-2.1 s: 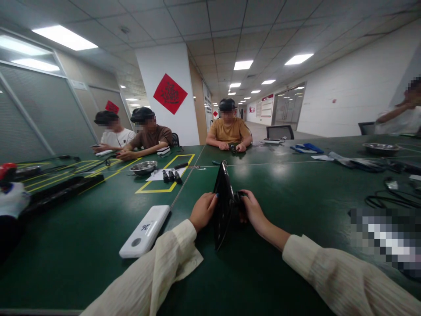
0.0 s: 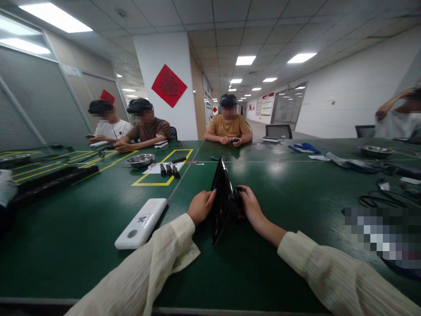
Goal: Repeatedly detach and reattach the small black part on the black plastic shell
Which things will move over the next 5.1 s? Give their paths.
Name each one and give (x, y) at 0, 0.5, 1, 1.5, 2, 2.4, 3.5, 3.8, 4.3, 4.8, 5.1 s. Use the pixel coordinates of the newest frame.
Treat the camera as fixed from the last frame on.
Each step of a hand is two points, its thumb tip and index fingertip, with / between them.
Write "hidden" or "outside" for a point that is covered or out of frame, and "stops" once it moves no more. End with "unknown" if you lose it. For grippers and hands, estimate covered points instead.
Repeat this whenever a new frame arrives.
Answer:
left hand: (215, 191)/(214, 204) (214, 193)/(214, 200) (215, 193)/(215, 200) (216, 192)/(214, 200) (215, 192)/(214, 201) (215, 193)/(215, 199) (215, 192)/(215, 203) (214, 193)/(215, 198) (214, 195)/(215, 194) (215, 193)/(215, 197) (215, 193)/(215, 198)

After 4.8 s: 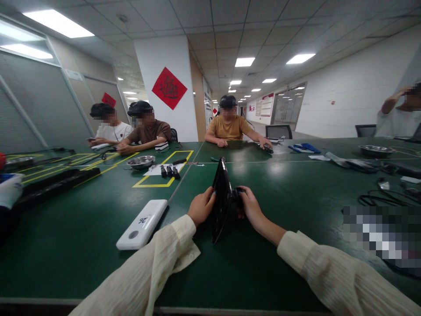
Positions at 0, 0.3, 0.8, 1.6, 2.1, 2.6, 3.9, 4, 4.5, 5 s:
left hand: (215, 194)/(215, 198) (215, 193)/(215, 199) (216, 193)/(215, 204) (215, 193)/(215, 199) (214, 194)/(214, 201) (213, 194)/(214, 194) (216, 193)/(216, 201) (216, 192)/(216, 201) (215, 193)/(214, 207) (215, 193)/(214, 201)

